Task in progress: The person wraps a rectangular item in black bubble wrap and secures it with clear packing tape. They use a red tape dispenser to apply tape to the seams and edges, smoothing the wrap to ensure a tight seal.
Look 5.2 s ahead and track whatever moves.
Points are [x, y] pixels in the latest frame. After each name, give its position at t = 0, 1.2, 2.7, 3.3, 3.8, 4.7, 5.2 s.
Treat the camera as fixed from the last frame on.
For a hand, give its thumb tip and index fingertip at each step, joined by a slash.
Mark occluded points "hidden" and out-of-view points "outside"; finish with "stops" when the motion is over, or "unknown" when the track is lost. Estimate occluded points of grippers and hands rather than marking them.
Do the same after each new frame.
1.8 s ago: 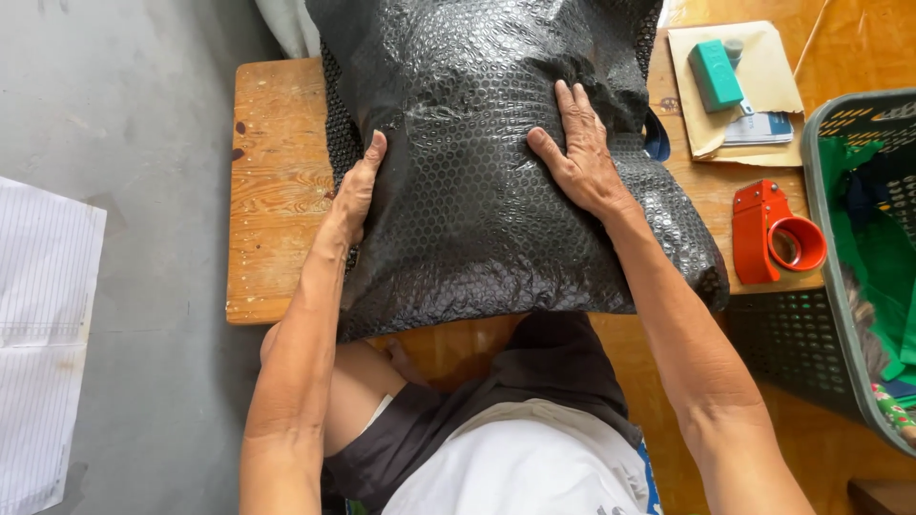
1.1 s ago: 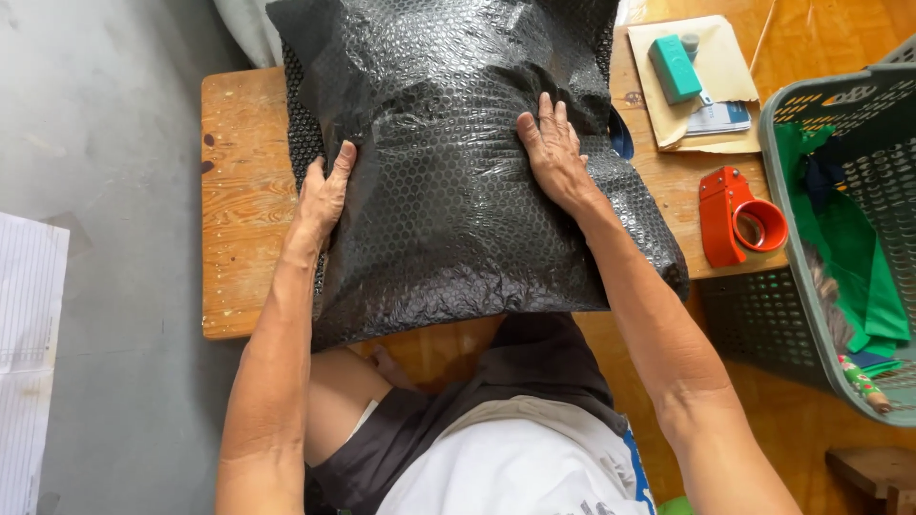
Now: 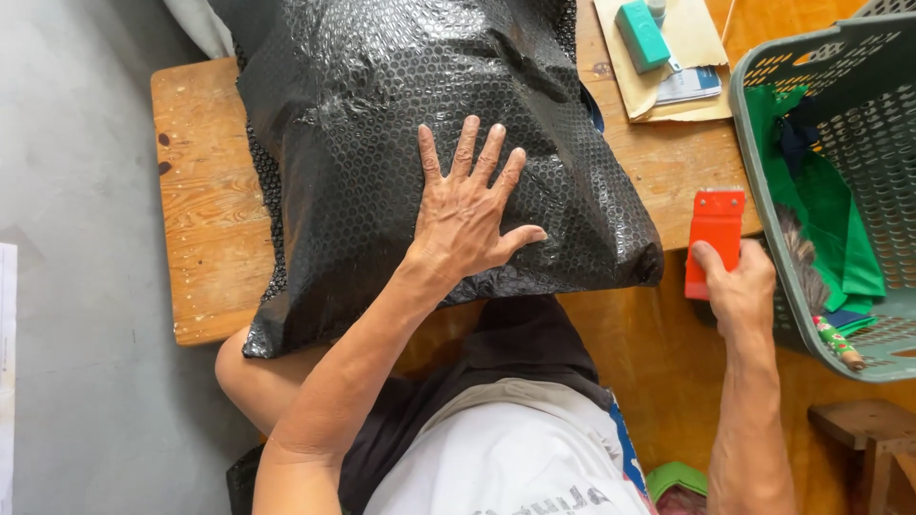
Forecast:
red tape dispenser: [714, 240] [517, 400] [503, 387] [506, 397] [505, 386] [604, 353] [718, 182]
black bubble wrap package: [429, 150] [441, 180] stops
left hand: [547, 235]/[523, 149] [465, 363]/[461, 326] [384, 356]/[454, 338] [409, 360]/[423, 307] [485, 377]/[433, 302] [521, 365]/[504, 307] [499, 394]/[468, 289]
right hand: [700, 245]/[714, 254] [518, 433]/[517, 403] [491, 429]/[516, 408] [504, 439]/[515, 406] [498, 436]/[505, 401] [582, 379]/[608, 382] [679, 199]/[726, 197]

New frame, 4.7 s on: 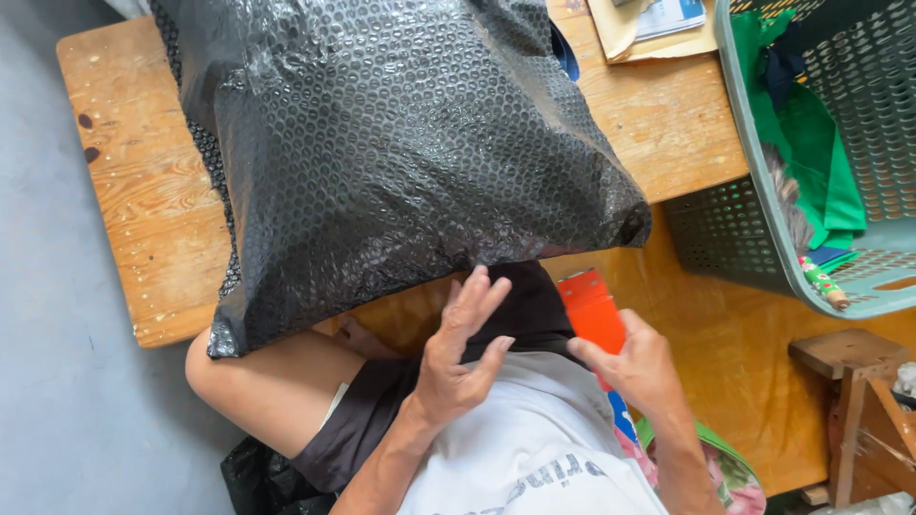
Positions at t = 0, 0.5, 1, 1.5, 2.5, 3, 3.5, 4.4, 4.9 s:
red tape dispenser: [593, 312] [704, 122] [695, 126] [703, 130] stops
black bubble wrap package: [398, 143] [398, 143] [398, 143] [398, 143] [398, 143] [405, 103] [411, 112] stops
piece of clear tape: hidden hidden hidden [505, 284] [532, 305] [569, 78] outside outside [473, 13]
left hand: [507, 340]/[484, 280] [481, 381]/[440, 267] [426, 387]/[432, 244] [465, 414]/[448, 259] [551, 386]/[488, 267] [533, 118]/[492, 49] [479, 43]/[473, 16] [468, 11]/outside [461, 8]/outside
right hand: [571, 343]/[598, 343] [665, 143]/[715, 138] [692, 132]/[727, 121] [521, 289]/[504, 263] [545, 312]/[555, 303] [580, 78]/[623, 30] outside outside [479, 9]/outside

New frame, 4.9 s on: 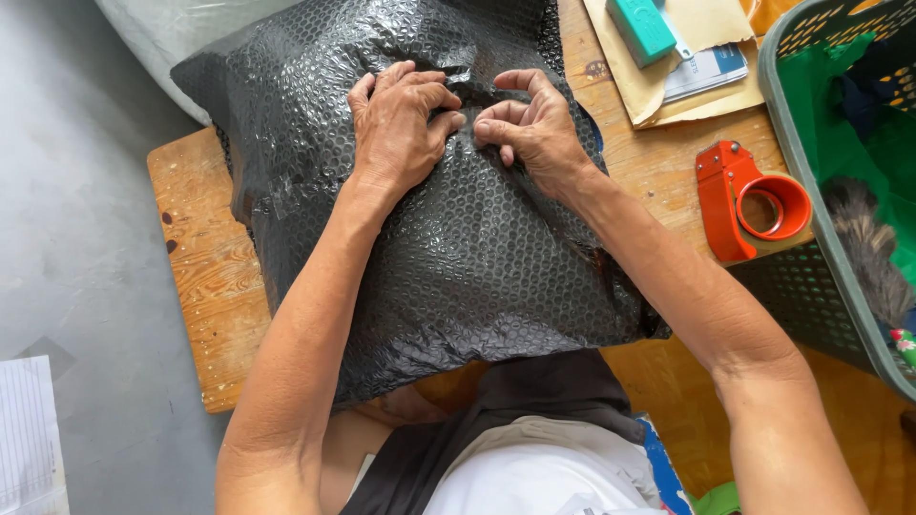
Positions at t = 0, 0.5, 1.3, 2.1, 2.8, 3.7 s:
right hand: [473, 126]/[498, 85] [465, 137]/[494, 100] [476, 139]/[479, 112] [457, 176]/[488, 111] [450, 198]/[456, 130] [448, 198]/[452, 139]

